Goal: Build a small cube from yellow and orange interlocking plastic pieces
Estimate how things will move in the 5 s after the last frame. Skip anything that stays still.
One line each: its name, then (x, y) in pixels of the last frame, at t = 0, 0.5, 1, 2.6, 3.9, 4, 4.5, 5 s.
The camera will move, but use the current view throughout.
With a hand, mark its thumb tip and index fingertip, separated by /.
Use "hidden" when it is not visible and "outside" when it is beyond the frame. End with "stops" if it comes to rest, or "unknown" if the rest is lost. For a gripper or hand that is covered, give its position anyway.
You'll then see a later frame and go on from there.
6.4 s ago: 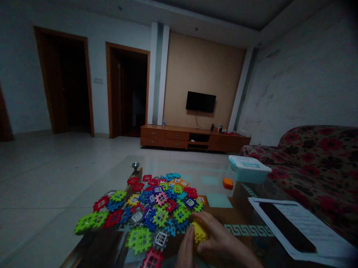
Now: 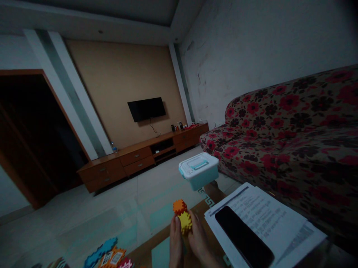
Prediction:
left hand: (175, 219)/(176, 214) (179, 217)/(177, 213) (178, 217)/(178, 213) (184, 221)/(178, 213) (190, 237)/(184, 224) (190, 238)/(183, 224) (187, 235)/(184, 224) (187, 230)/(183, 226)

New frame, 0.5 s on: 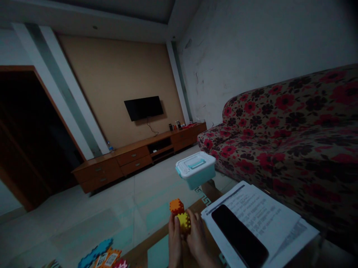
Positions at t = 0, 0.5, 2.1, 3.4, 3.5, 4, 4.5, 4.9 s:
left hand: (175, 217)/(174, 213) (175, 217)/(174, 213) (181, 220)/(175, 213) (187, 237)/(180, 223) (187, 237)/(180, 223) (183, 234)/(181, 224) (183, 230)/(180, 226) (183, 230)/(178, 219)

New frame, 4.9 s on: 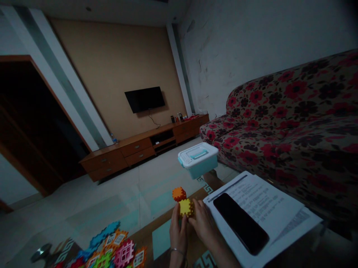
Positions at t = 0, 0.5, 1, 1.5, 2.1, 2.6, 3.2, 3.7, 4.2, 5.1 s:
yellow interlocking tile assembly: (186, 208) (187, 207) (186, 208) (186, 210) (187, 209) (187, 207) (186, 212) (184, 214) stops
left hand: (185, 215)/(180, 206) (186, 214)/(181, 205) (185, 216)/(180, 206) (181, 213)/(179, 208) (181, 214)/(181, 208) (180, 214)/(178, 208) (176, 213)/(176, 208) (171, 216)/(174, 211) stops
right hand: (193, 220)/(191, 200) (193, 220)/(188, 201) (192, 220)/(188, 197) (196, 227)/(192, 199) (193, 223)/(188, 200) (193, 225)/(191, 198) (196, 224)/(187, 198) (195, 224)/(181, 202) (195, 222)/(182, 207) (211, 259)/(195, 240)

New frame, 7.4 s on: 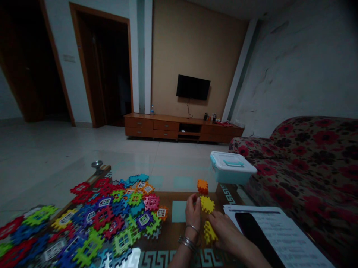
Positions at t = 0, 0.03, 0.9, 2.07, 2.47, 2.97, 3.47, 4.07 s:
yellow interlocking tile assembly: (207, 204) (207, 204) (206, 203) (207, 204) (205, 205) (205, 204) (205, 204) (211, 227)
right hand: (220, 245)/(207, 225) (220, 245)/(207, 226) (212, 217)/(206, 198) (212, 214)/(205, 196) (212, 216)/(204, 198) (211, 216)/(201, 198) (211, 214)/(201, 197) (223, 242)/(204, 214)

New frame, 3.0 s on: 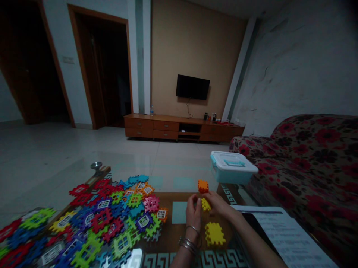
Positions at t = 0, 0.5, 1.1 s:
yellow interlocking tile assembly: (205, 205) (205, 205) (212, 229)
right hand: (211, 217)/(201, 199) (211, 214)/(201, 198) (224, 245)/(205, 215)

